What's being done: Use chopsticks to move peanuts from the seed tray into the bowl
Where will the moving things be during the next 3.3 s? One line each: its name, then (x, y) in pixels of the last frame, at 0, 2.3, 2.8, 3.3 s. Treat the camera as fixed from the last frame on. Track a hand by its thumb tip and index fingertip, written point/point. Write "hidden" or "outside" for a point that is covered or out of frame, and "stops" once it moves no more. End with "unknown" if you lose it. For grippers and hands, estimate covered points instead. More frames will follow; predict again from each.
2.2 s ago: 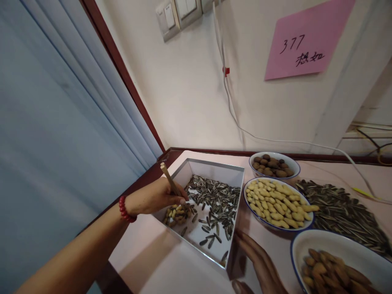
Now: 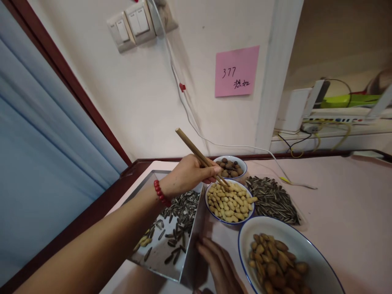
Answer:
wooden chopsticks: (203, 158) (113, 177) (197, 157) (162, 161)
peanut in shell: hidden (167, 202) (224, 189) hidden
left hand: (222, 169)/(223, 171) (141, 181)/(143, 184) (216, 167)/(216, 170) (193, 171)/(192, 173)

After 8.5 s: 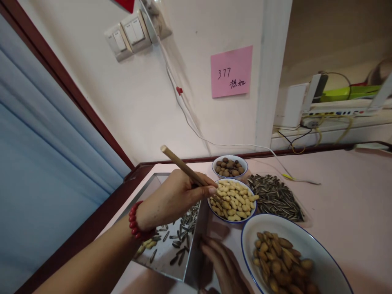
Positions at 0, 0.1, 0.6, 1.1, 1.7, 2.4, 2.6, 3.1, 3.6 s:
wooden chopsticks: (193, 176) (180, 172) (109, 192) (130, 217) (125, 212) (128, 214) (127, 211) (127, 175) (193, 171)
left hand: (217, 189)/(221, 191) (210, 187)/(213, 188) (151, 204)/(155, 202) (146, 223)/(146, 228) (141, 217)/(141, 222) (145, 220)/(144, 225) (144, 213)/(142, 219) (159, 181)/(160, 186) (219, 187)/(218, 191)
right hand: (199, 284)/(200, 245) (200, 285)/(201, 246) (204, 286)/(202, 248) (205, 286)/(204, 248) (206, 286)/(204, 247) (206, 287)/(204, 250) (207, 286)/(204, 250) (203, 283)/(201, 247) (198, 287)/(200, 246)

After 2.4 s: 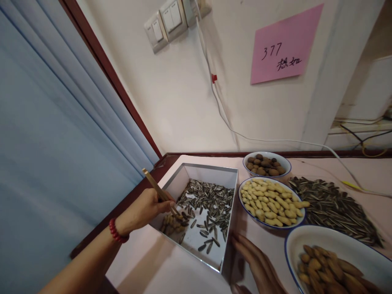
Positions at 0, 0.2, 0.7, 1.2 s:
wooden chopsticks: (162, 194) (160, 192) (166, 159) (230, 162)
left hand: (176, 202)/(174, 207) (175, 197)/(173, 202) (195, 168)/(194, 173) (264, 183)/(259, 186)

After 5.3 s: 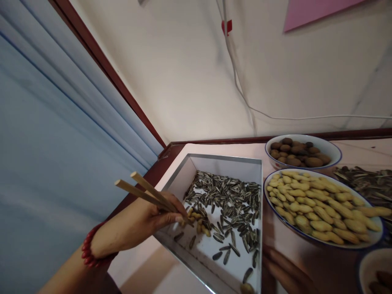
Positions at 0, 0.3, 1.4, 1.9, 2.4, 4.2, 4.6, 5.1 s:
wooden chopsticks: (158, 201) (152, 207) (161, 199) (234, 135) (246, 138) (168, 210) (155, 192) (238, 132)
peanut in shell: hidden hidden hidden hidden hidden hidden (208, 226) (365, 196)
left hand: (184, 217)/(186, 220) (191, 222)/(196, 222) (198, 215)/(198, 215) (319, 169)/(309, 174) (345, 178)/(335, 175) (190, 221)/(194, 222) (188, 204)/(190, 204) (312, 158)/(299, 156)

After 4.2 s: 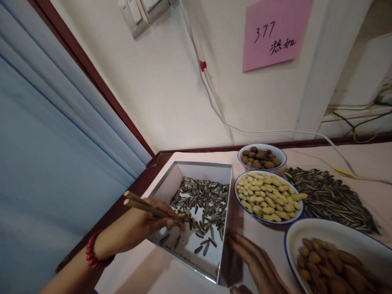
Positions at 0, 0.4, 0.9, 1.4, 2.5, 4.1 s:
wooden chopsticks: (156, 211) (144, 194) (204, 146) (187, 146) (160, 200) (196, 146)
peanut in shell: hidden (189, 220) (270, 182) hidden hidden hidden
left hand: (175, 218)/(179, 220) (172, 202)/(174, 204) (244, 161)/(242, 160) (235, 164)/(234, 162) (176, 206)/(177, 211) (250, 169)/(248, 170)

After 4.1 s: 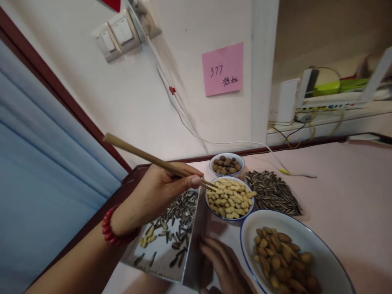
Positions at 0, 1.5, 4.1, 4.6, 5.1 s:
wooden chopsticks: (162, 163) (129, 224) (191, 160) (190, 160) (147, 168)
left hand: (204, 178)/(205, 179) (149, 230)/(151, 236) (213, 171)/(212, 174) (212, 171)/(211, 175) (184, 180)/(184, 181)

